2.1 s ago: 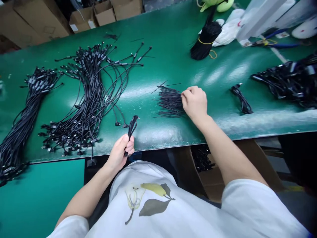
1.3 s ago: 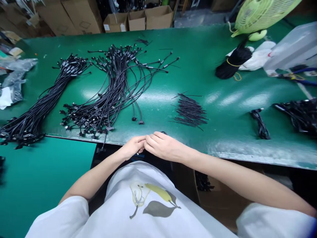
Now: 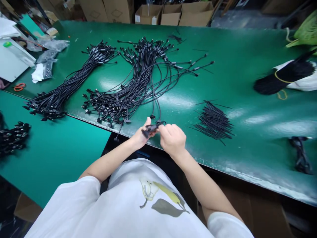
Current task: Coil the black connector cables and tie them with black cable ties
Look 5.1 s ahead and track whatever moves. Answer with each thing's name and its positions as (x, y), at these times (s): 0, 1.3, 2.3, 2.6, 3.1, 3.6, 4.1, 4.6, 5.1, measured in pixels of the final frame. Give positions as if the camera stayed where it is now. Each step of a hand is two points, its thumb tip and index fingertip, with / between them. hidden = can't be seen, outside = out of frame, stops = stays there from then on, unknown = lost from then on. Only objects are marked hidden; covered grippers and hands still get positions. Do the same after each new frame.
black connector cable: (152, 129) (159, 135) (157, 132) (156, 128) (163, 131) (169, 162) (172, 170) (168, 170) (167, 136)
black cable tie: (157, 129) hidden (156, 136) (156, 133) (164, 132) (166, 160) (168, 169) (165, 169) (167, 141)
left hand: (152, 117)/(163, 132) (162, 137)/(163, 138) (156, 134)/(158, 141) (154, 125)/(159, 129) (158, 122)/(156, 115) (150, 153)/(158, 152) (147, 170)/(163, 179) (154, 176)/(169, 173) (167, 145)/(171, 136)
right hand: (163, 128)/(161, 131) (165, 131)/(161, 121) (167, 131)/(163, 125) (156, 143)/(157, 134) (179, 146)/(169, 144) (196, 182)/(182, 173) (189, 171)/(178, 170) (187, 166)/(181, 172) (183, 145)/(177, 143)

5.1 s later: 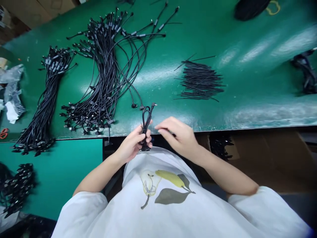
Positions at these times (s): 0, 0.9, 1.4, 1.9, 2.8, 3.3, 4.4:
black connector cable: (146, 126) (143, 122) (142, 119) (144, 121) (136, 114) (130, 116) (184, 120)
black cable tie: (147, 130) (143, 132) (143, 127) (143, 127) (142, 123) hidden hidden
left hand: (148, 135)/(152, 123) (146, 134)/(151, 125) (141, 127)/(146, 116) (144, 126)/(149, 124) (140, 122)/(145, 111) (132, 122)/(137, 114) (135, 143)/(136, 142)
right hand: (162, 128)/(157, 129) (147, 131)/(146, 131) (147, 127)/(146, 127) (148, 131)/(144, 129) (148, 124)/(148, 124) (149, 104)/(146, 102) (241, 99)/(233, 81)

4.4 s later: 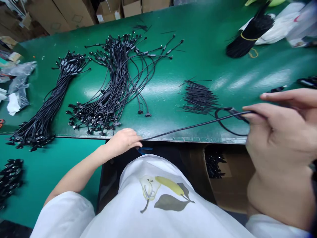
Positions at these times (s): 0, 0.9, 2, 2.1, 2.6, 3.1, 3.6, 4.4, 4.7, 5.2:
black connector cable: (193, 126) (163, 138) (149, 130) (147, 127) (132, 121) (144, 126) (154, 128) (162, 148) (163, 149) (171, 130)
left hand: (143, 145)/(143, 144) (159, 156)/(163, 161) (128, 140)/(142, 137) (123, 134)/(135, 126) (104, 126)/(115, 121) (138, 134)/(143, 133) (149, 134)/(151, 144) (161, 149)/(162, 153) (164, 143)/(167, 152) (159, 141)/(155, 150)
right hand: (240, 114)/(235, 99) (170, 148)/(178, 147) (173, 140)/(169, 136) (170, 140)/(165, 138) (190, 126)/(184, 127) (163, 153)/(165, 156) (161, 123)/(157, 127) (171, 121)/(163, 121) (171, 115)/(162, 124) (164, 144)/(158, 142)

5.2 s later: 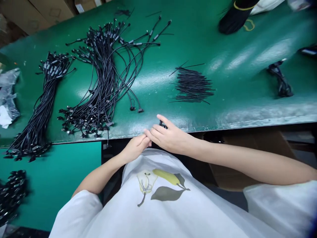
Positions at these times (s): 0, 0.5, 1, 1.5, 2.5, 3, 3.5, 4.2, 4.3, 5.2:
black connector cable: (161, 126) (149, 142) (136, 126) (142, 126) (159, 125) (160, 124) (145, 148) (135, 127) (132, 129) (154, 120)
black cable tie: hidden hidden hidden (199, 92) (151, 125) hidden hidden hidden (132, 129) (151, 126)
left hand: (150, 139)/(148, 147) (150, 143)/(149, 148) (135, 131)/(137, 137) (143, 130)/(145, 137) (156, 132)/(159, 124) (147, 135)/(150, 137) (151, 143)/(150, 144) (129, 118)/(145, 128) (127, 120)/(142, 129) (146, 124)/(153, 133)
right hand: (155, 140)/(150, 139) (151, 139)/(155, 141) (198, 78)/(198, 80) (198, 92)/(200, 93) (165, 129)/(166, 130) (149, 139)/(148, 138) (150, 141)/(154, 140) (141, 125)/(143, 130) (139, 130)/(142, 135) (153, 120)/(150, 108)

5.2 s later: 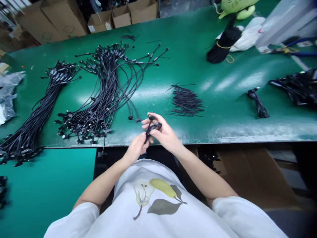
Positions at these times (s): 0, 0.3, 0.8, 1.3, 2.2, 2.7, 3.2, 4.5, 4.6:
black connector cable: (151, 129) (165, 139) (183, 129) (252, 90) hidden hidden hidden hidden hidden
black connector cable: hidden hidden hidden hidden (90, 100) (86, 103) (96, 80) (132, 132) (131, 132)
black cable tie: (148, 134) (159, 143) hidden hidden hidden hidden hidden hidden hidden
left hand: (144, 132)/(150, 141) (156, 140)/(163, 154) (166, 139)/(165, 143) (139, 118)/(136, 118) (87, 108)/(92, 104) unknown
right hand: (150, 128)/(147, 118) (159, 127)/(154, 123) (176, 126)/(170, 126) (248, 95)/(246, 99) (113, 108)/(106, 100) (149, 32)/(149, 38) unknown

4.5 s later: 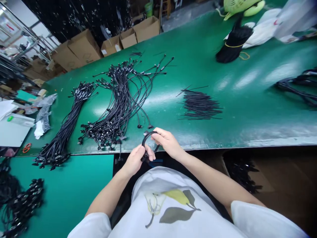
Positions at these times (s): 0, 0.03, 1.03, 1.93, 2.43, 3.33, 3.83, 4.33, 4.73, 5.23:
black connector cable: (147, 138) (146, 138) (161, 156) (160, 160) (135, 142) (149, 131) (153, 140) (152, 147) (157, 155) (156, 159)
left hand: (143, 145)/(148, 154) (143, 144)/(148, 153) (160, 154)/(169, 165) (160, 155)/(161, 166) (135, 145)/(139, 151) (146, 134)/(152, 132) (152, 142)/(156, 138) (154, 148)/(151, 134) (157, 157)/(156, 142) (157, 161)/(163, 163)
right hand: (150, 134)/(151, 141) (151, 135)/(152, 141) (159, 131)/(159, 135) (165, 158)/(168, 159) (144, 120)/(147, 118) (150, 135)/(146, 135) (156, 143)/(154, 143) (154, 145)/(150, 140) (156, 152)/(161, 153) (159, 160)/(165, 160)

